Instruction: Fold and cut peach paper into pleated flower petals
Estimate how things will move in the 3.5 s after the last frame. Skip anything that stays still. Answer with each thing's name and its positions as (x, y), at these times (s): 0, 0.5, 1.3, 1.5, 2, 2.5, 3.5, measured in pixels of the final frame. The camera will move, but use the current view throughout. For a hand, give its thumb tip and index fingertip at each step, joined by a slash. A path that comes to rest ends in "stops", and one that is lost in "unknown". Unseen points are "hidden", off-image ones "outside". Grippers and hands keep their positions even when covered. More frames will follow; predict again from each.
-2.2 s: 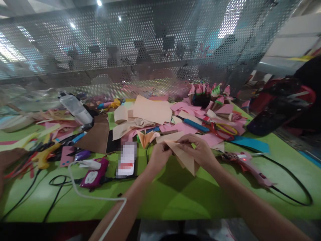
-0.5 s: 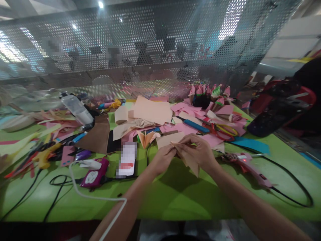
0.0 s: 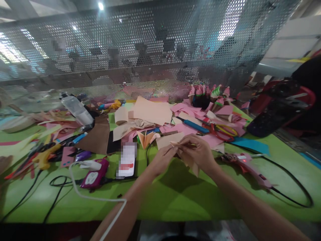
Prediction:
folded peach paper: (187, 157) (186, 157) (178, 146) (178, 148) (178, 147) (178, 149) (175, 131)
left hand: (177, 148)/(182, 153) (178, 144)/(180, 152) (173, 143)/(174, 135) (173, 148)/(175, 149) (167, 146)/(170, 149) (168, 148)/(170, 150) (169, 137)/(170, 144)

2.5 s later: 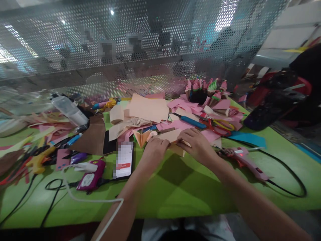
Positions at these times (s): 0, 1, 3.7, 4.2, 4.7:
folded peach paper: (175, 147) (171, 129) (189, 145) (175, 139) (179, 148)
left hand: (165, 146)/(167, 148) (165, 135)/(167, 142) (172, 147)/(175, 152) (163, 140)/(164, 145) (172, 149)/(170, 151)

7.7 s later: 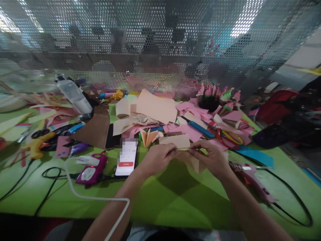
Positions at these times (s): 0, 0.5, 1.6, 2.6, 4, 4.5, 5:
left hand: (177, 151)/(176, 156) (175, 149)/(177, 150) (172, 150)/(181, 148) (178, 152)/(180, 153) (178, 149)/(180, 155) (178, 147)/(182, 151) (178, 145)/(182, 145)
right hand: (188, 149)/(189, 151) (190, 150)/(190, 151) (189, 149)/(189, 153) (186, 150)/(188, 153) (194, 149)/(187, 150) (191, 149)/(184, 146) (189, 149)/(181, 145)

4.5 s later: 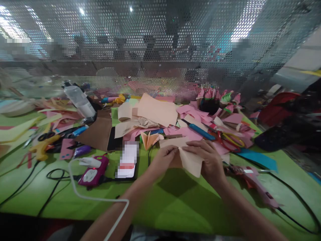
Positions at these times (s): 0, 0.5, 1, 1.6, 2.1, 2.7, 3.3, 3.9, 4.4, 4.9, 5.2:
folded peach paper: (188, 160) (184, 158) (186, 158) (187, 153) (191, 154) (191, 157) (192, 156) (189, 152) (187, 150) (180, 153) (182, 154)
left hand: (178, 150)/(182, 153) (178, 148)/(182, 147) (178, 148)/(183, 147) (174, 147)/(179, 143) (180, 152)/(185, 145) (181, 152)/(187, 148) (182, 152)/(186, 144) (182, 151)/(186, 145) (179, 148)/(182, 139) (176, 146)/(176, 142) (179, 147)/(178, 142)
right hand: (191, 152)/(183, 149) (189, 151)/(181, 148) (189, 152)/(178, 149) (196, 148)/(190, 140) (191, 147)/(187, 149) (189, 149)/(186, 146) (190, 149)/(188, 148) (188, 149)/(188, 147) (189, 148)/(193, 136) (192, 145)/(194, 135) (191, 147)/(193, 144)

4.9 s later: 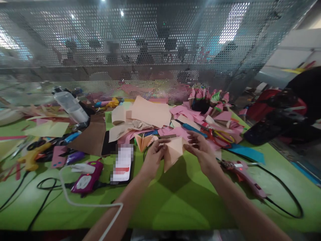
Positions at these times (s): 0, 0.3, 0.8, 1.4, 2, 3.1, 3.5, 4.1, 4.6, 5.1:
folded peach paper: (174, 153) (175, 154) (179, 160) (182, 160) (184, 157) (177, 155) (178, 154) (178, 156) (177, 158) (175, 160)
left hand: (169, 146)/(169, 143) (172, 147)/(171, 143) (173, 149)/(175, 148) (175, 152)/(174, 151) (173, 153)/(177, 153) (167, 149)/(172, 148) (169, 151)/(174, 146) (174, 152)/(176, 146) (173, 150)/(177, 153) (173, 150)/(176, 153)
right hand: (184, 144)/(186, 135) (183, 146)/(185, 144) (188, 148)/(188, 144) (189, 145)/(191, 142) (186, 142)/(187, 144) (181, 152)/(181, 143) (182, 145)/(184, 147) (183, 146)/(189, 145) (182, 146)/(182, 144) (181, 146)/(181, 144)

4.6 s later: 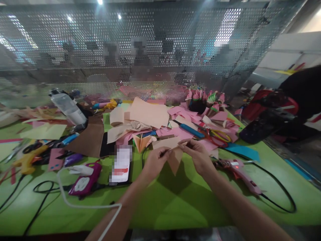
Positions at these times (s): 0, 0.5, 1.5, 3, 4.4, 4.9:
folded peach paper: (175, 158) (174, 159) (175, 157) (176, 147) (172, 154) (170, 151)
left hand: (171, 150)/(175, 153) (171, 150)/(174, 153) (170, 150)/(172, 152) (167, 147)/(168, 151) (169, 149)/(171, 149) (170, 148)/(168, 147)
right hand: (179, 146)/(180, 144) (179, 146)/(179, 144) (178, 148)/(179, 145) (176, 148)/(176, 147) (180, 148)/(182, 146) (174, 151)/(176, 152)

